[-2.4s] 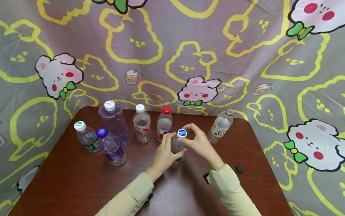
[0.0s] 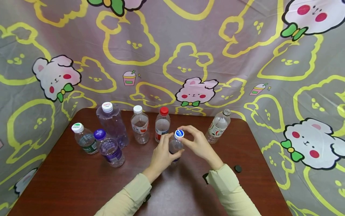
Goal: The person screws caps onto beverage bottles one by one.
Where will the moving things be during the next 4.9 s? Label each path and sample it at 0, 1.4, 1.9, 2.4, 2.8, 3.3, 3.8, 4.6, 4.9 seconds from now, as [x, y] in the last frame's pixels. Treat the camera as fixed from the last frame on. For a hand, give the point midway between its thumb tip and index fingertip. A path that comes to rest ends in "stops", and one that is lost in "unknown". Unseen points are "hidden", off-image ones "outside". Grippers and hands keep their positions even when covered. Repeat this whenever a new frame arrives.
clear Pepsi bottle with blue label: [176, 147] [185, 135] [188, 127] stops
white and blue bottle cap: [179, 134] [188, 123] [190, 116] stops
clear bottle with pale label: [218, 127] [218, 127] [218, 127] [218, 127] [218, 127] [218, 127] [220, 125] [220, 125] [217, 134]
black bottle cap: [238, 169] [238, 169] [238, 169] [239, 168] [240, 168] [240, 168] [241, 167] [244, 162] [244, 158]
left hand: [178, 143] [183, 135] [185, 127] [185, 127] [187, 136] [213, 141] [220, 119] [220, 123] [219, 127]
right hand: [178, 134] [219, 136] [239, 163] [239, 170] [239, 170] [239, 170] [239, 170] [243, 166] [242, 160]

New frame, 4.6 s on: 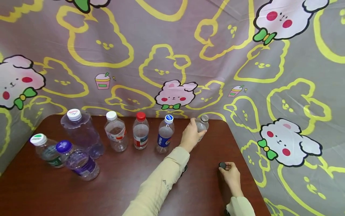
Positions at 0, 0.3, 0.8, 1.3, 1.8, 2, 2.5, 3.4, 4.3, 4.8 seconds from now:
clear bottle with pale label: [200, 128] [197, 137] [187, 155] [170, 159] [155, 159] stops
black bottle cap: [223, 165] [222, 161] [213, 154] [200, 145] [180, 139] [170, 140] [157, 144] stops
left hand: [200, 125] [199, 130] [192, 146] [175, 150] [159, 150] [158, 151] [159, 153] stops
right hand: [223, 167] [222, 162] [213, 154] [199, 144] [179, 139] [169, 139] [156, 144] [156, 146] [152, 145] [158, 146]

